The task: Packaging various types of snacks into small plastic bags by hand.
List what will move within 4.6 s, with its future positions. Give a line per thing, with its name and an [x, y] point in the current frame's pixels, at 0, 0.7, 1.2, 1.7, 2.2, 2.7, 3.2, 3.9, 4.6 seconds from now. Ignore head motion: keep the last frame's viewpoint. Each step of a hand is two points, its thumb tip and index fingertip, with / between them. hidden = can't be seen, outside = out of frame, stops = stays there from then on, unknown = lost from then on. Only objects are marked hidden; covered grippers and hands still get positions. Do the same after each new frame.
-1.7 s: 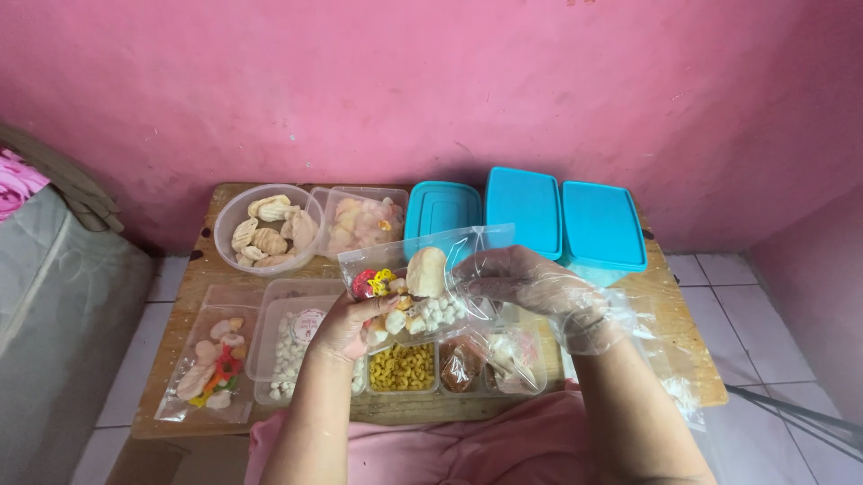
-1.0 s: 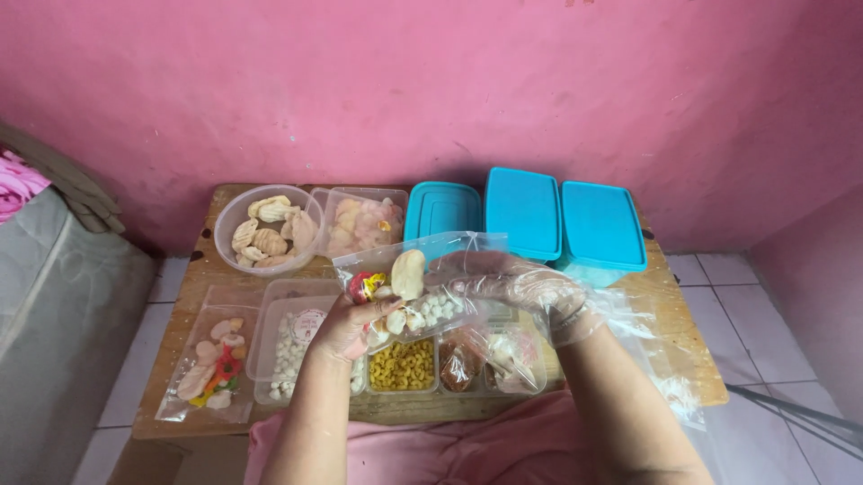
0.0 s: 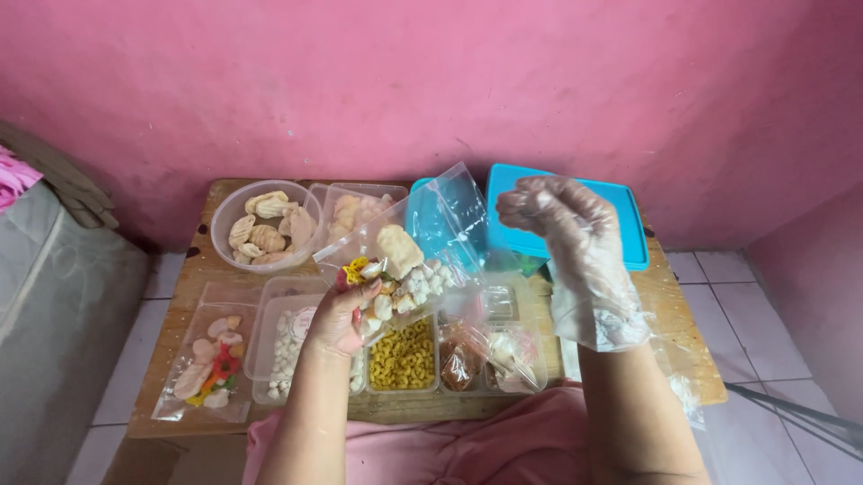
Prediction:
clear zip bag of mixed snacks: [402, 256] [334, 228] [321, 221] [310, 220] [313, 224] [319, 220] [361, 227] [431, 271] [429, 265]
small packet of yellow macaroni: hidden [420, 297] [420, 297] [420, 297] [420, 297] [432, 286] [444, 275] [528, 236] [528, 219]
left hand: [381, 283]/[377, 268] [307, 267]/[309, 250] [294, 266]/[296, 249] [287, 267]/[286, 248] [287, 267]/[289, 250] [296, 262]/[299, 247] [333, 265]/[327, 248] [416, 295]/[413, 276] [409, 292]/[404, 274]
right hand: [540, 196]/[531, 180] [629, 197]/[632, 197] [517, 210]/[517, 201] [490, 256]/[503, 214] [487, 254]/[493, 239] [415, 296]/[421, 278] [449, 281]/[448, 270] [529, 242]/[534, 222] [536, 220]/[540, 212]

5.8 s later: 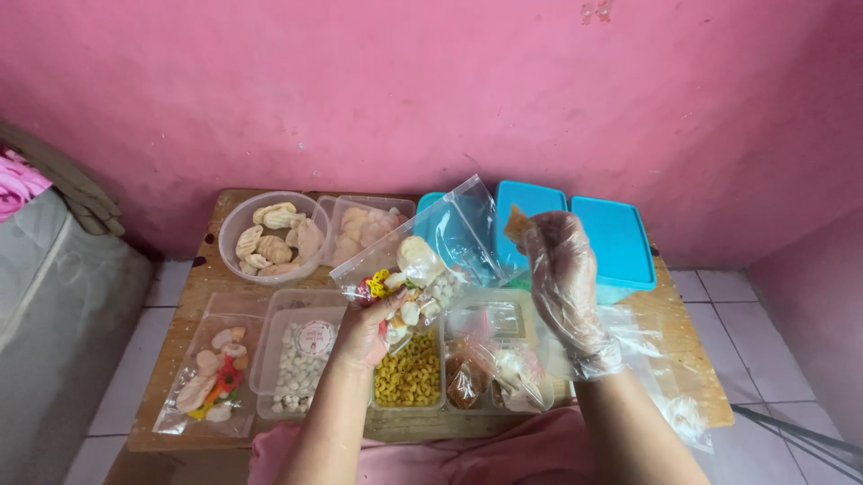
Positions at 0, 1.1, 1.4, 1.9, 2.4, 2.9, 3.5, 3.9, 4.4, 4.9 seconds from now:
clear zip bag of mixed snacks: [418, 267] [428, 274] [428, 275] [440, 284] [440, 293] [432, 294] [420, 293] [423, 299] [423, 296] [422, 288]
small packet of yellow macaroni: [518, 226] [512, 227] [509, 229] [498, 262] [473, 273] [459, 264] [443, 267] [456, 276] [449, 270] [461, 267]
left hand: [405, 295]/[400, 278] [410, 300]/[407, 282] [410, 301]/[407, 283] [425, 309]/[421, 289] [424, 318]/[422, 292] [418, 317]/[417, 298] [413, 300]/[404, 297] [410, 317]/[409, 285] [407, 313]/[410, 287] [412, 300]/[400, 295]
right hand: [536, 227]/[536, 216] [524, 228]/[532, 223] [526, 232]/[521, 226] [512, 249]/[506, 238] [505, 281]/[483, 254] [484, 269]/[480, 256] [474, 278]/[464, 262] [483, 290]/[479, 286] [477, 283]/[469, 270] [489, 265]/[482, 260]

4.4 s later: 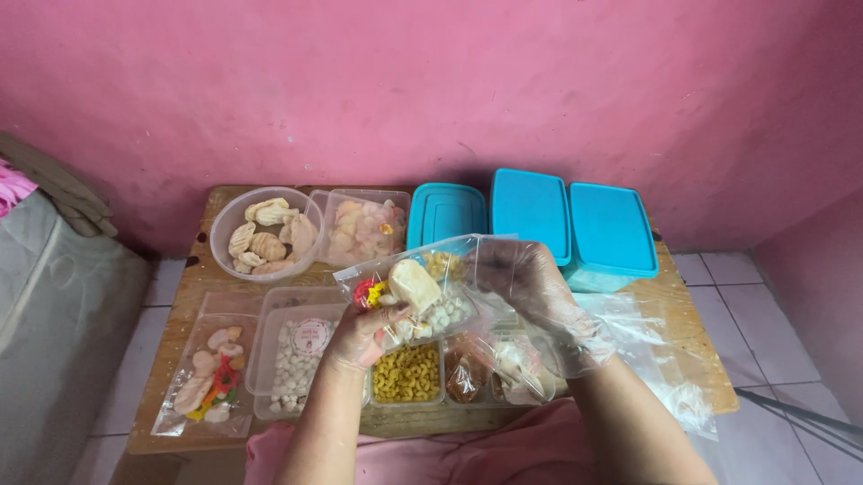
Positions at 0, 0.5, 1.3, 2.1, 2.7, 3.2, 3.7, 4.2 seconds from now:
clear zip bag of mixed snacks: [418, 291] [417, 283] [414, 290] [416, 327] [430, 365] [430, 356] [429, 358] [411, 352]
small packet of yellow macaroni: [444, 264] [456, 260] [434, 265] [445, 292] hidden hidden hidden hidden
left hand: [403, 309]/[405, 282] [407, 295]/[394, 291] [411, 312]/[403, 295] [324, 344]/[400, 295] [433, 380]/[449, 345] [440, 352]/[452, 327] [434, 334]/[444, 336] [416, 325]/[420, 331]
right hand: [472, 276]/[464, 263] [484, 257]/[477, 252] [461, 272]/[452, 258] [475, 283]/[462, 280] [460, 318]/[446, 318] [462, 312]/[454, 303] [465, 320]/[446, 318] [442, 287]/[435, 280]

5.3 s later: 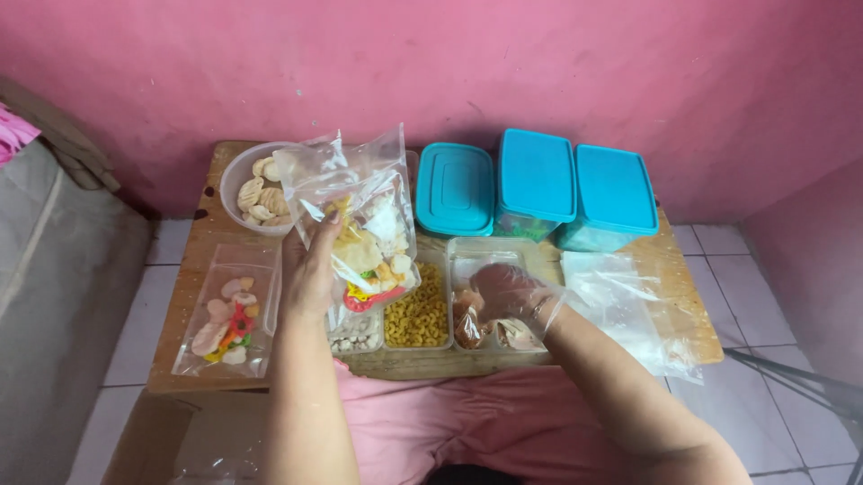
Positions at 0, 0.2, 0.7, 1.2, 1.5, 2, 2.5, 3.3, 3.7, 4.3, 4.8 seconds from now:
clear zip bag of mixed snacks: [357, 226] [385, 227] [416, 253] [441, 261] [426, 250] [418, 251] [434, 259] [467, 285] [469, 289] [464, 314] [472, 319]
small packet of red-brown seasoning: hidden hidden [474, 305] [522, 285] [503, 308] [474, 297] [535, 223] [524, 200] [514, 226] [502, 283] [501, 322]
left hand: [333, 217]/[338, 220] [362, 214]/[365, 218] [396, 232]/[399, 230] [430, 234]/[428, 249] [413, 219]/[411, 241] [396, 225]/[400, 236] [425, 235]/[421, 252] [462, 262]/[466, 271] [463, 265]/[476, 265] [468, 285]/[480, 286] [482, 290]/[486, 302]
right hand: [475, 299]/[474, 293] [456, 303]/[463, 286] [492, 303]/[487, 303] [534, 263]/[521, 245] [513, 292]/[504, 272] [464, 285]/[478, 294] [542, 229]/[544, 219] [530, 196]/[517, 188] [522, 217]/[508, 212] [527, 260]/[518, 269] [505, 311]/[515, 308]

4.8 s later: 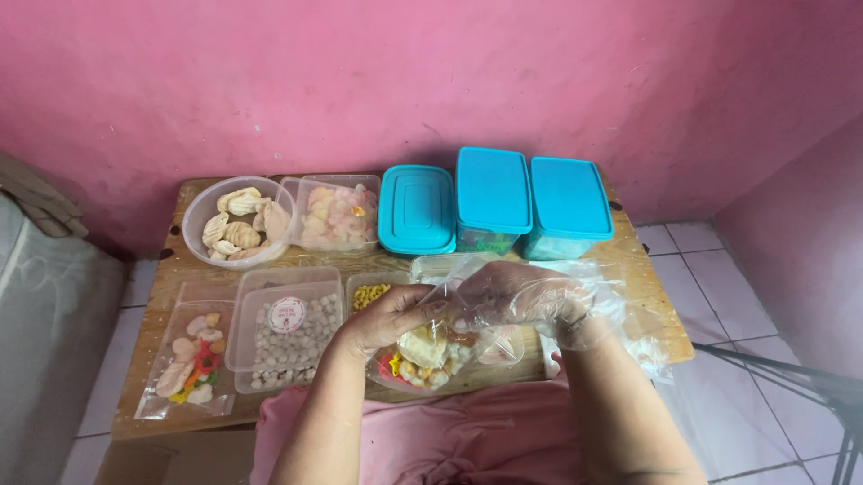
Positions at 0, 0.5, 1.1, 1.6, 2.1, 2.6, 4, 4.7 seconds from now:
clear zip bag of mixed snacks: [434, 334] [433, 330] [425, 323] [407, 290] [396, 276] [398, 277] [415, 292] [438, 322]
small packet of red-brown seasoning: [462, 334] [457, 342] [447, 339] [422, 300] [413, 283] [414, 287] [426, 305] [455, 339]
small packet of white seasoning: hidden hidden hidden hidden hidden hidden [510, 252] [484, 281]
left hand: [443, 304]/[448, 316] [434, 288]/[442, 309] [421, 288]/[441, 290] [381, 261]/[395, 263] [362, 252]/[372, 261] [366, 250]/[373, 264] [393, 264]/[402, 274] [436, 297]/[446, 303]
right hand: [465, 324]/[475, 319] [464, 305]/[445, 287] [463, 307]/[445, 281] [513, 218]/[513, 210] [490, 349]/[496, 334] [477, 354]/[488, 331] [509, 259]/[508, 243] [487, 273]/[480, 254]

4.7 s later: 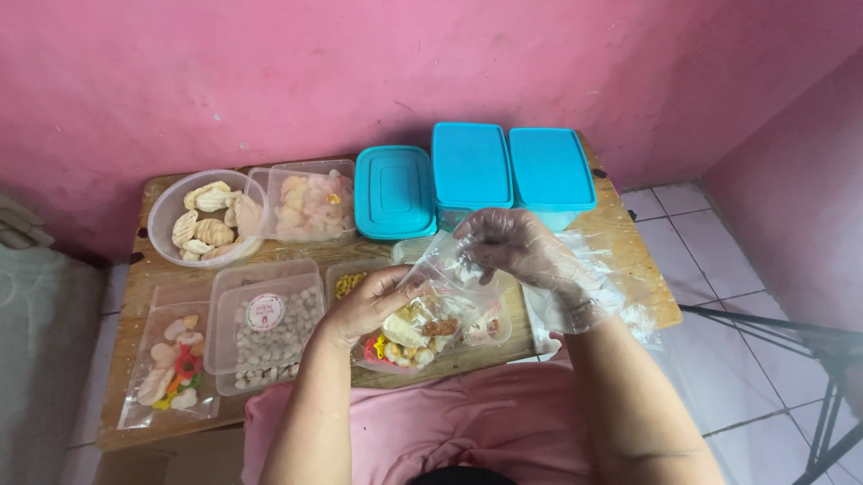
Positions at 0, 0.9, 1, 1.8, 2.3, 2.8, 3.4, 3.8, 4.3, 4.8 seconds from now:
clear zip bag of mixed snacks: [421, 310] [419, 311] [419, 308] [420, 310] [419, 284] [410, 291] [407, 305] [413, 305] stops
small packet of red-brown seasoning: [440, 326] [439, 328] [439, 325] [440, 329] [432, 298] [426, 304] hidden hidden hidden hidden
small packet of white seasoning: [465, 264] [435, 297] [434, 297] [441, 309] [430, 278] [422, 287] hidden hidden hidden hidden
left hand: [418, 284]/[429, 289] [418, 278]/[432, 280] [415, 277]/[429, 280] [421, 279]/[437, 279] [388, 259]/[408, 252] [404, 273]/[412, 262] [414, 277]/[420, 276] [423, 278]/[423, 274] stops
right hand: [469, 256]/[460, 237] [455, 284]/[441, 257] [467, 286]/[456, 265] [460, 301]/[450, 282] [468, 254]/[476, 206] [458, 260]/[455, 250] [439, 276]/[443, 269] [436, 282]/[441, 279] [440, 273]/[447, 273] [430, 275]/[441, 277]

